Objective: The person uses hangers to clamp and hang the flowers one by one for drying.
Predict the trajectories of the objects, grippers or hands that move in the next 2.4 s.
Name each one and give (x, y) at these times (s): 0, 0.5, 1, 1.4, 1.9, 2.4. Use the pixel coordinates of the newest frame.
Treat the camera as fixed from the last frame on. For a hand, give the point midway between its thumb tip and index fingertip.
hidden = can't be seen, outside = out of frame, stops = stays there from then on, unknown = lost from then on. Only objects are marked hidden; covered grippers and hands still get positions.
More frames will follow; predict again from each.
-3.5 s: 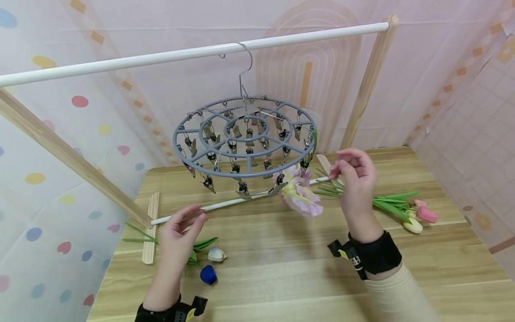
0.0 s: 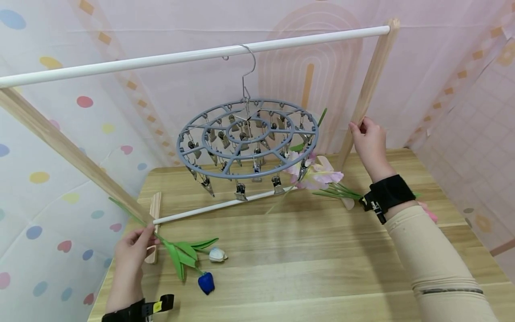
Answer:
dark blue tulip: (167, 244) (171, 246) (176, 250) (182, 256) (200, 254) (217, 255)
left hand: (145, 225) (143, 229) (142, 233) (142, 244) (160, 246) (179, 250)
right hand: (338, 125) (333, 121) (327, 116) (335, 108) (331, 142) (315, 250)

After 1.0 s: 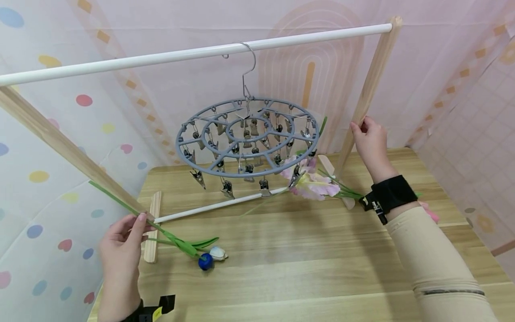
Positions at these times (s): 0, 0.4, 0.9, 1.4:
dark blue tulip: (165, 233) (166, 240) (180, 241) (195, 246)
left hand: (137, 212) (131, 222) (144, 226) (159, 234)
right hand: (339, 123) (348, 116) (321, 153) (274, 262)

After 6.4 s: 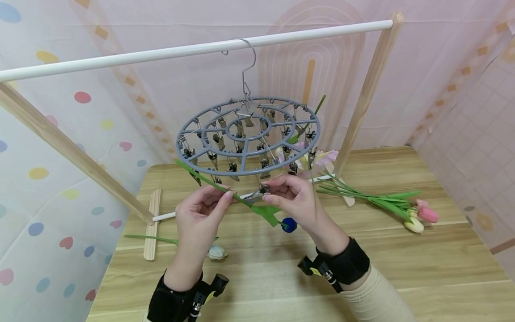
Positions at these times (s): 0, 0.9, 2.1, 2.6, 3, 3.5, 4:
white and pale blue tulip: (174, 241) (174, 241) (174, 241) (174, 241) (174, 241) (174, 241) (195, 250)
left hand: (219, 192) (220, 191) (209, 199) (184, 209) (165, 221) (153, 236) (154, 249)
right hand: (255, 192) (252, 192) (259, 190) (280, 207) (315, 176) (340, 134) (337, 124)

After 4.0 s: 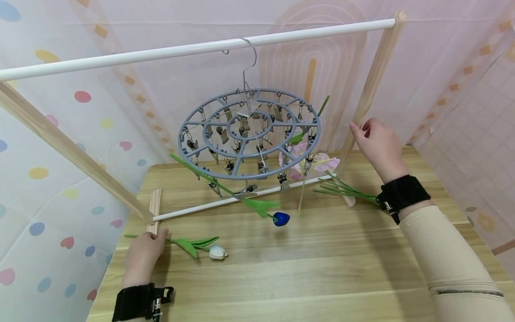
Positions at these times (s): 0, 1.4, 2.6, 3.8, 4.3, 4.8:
white and pale blue tulip: (178, 242) (179, 249) (172, 238) (173, 232) (175, 229) (177, 228)
left hand: (152, 235) (154, 241) (143, 222) (139, 216) stops
right hand: (344, 131) (340, 133) (340, 133) (346, 131) (341, 151) (266, 267)

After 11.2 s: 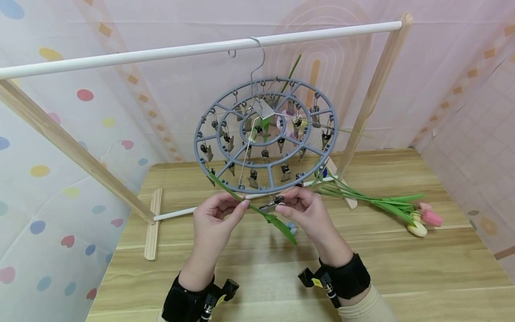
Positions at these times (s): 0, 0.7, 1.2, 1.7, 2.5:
white and pale blue tulip: (257, 210) (256, 211) (256, 210) (254, 208) (212, 203)
left hand: (234, 200) (232, 200) (232, 199) (228, 197) (199, 194)
right hand: (269, 203) (266, 204) (263, 202) (261, 200) (281, 229)

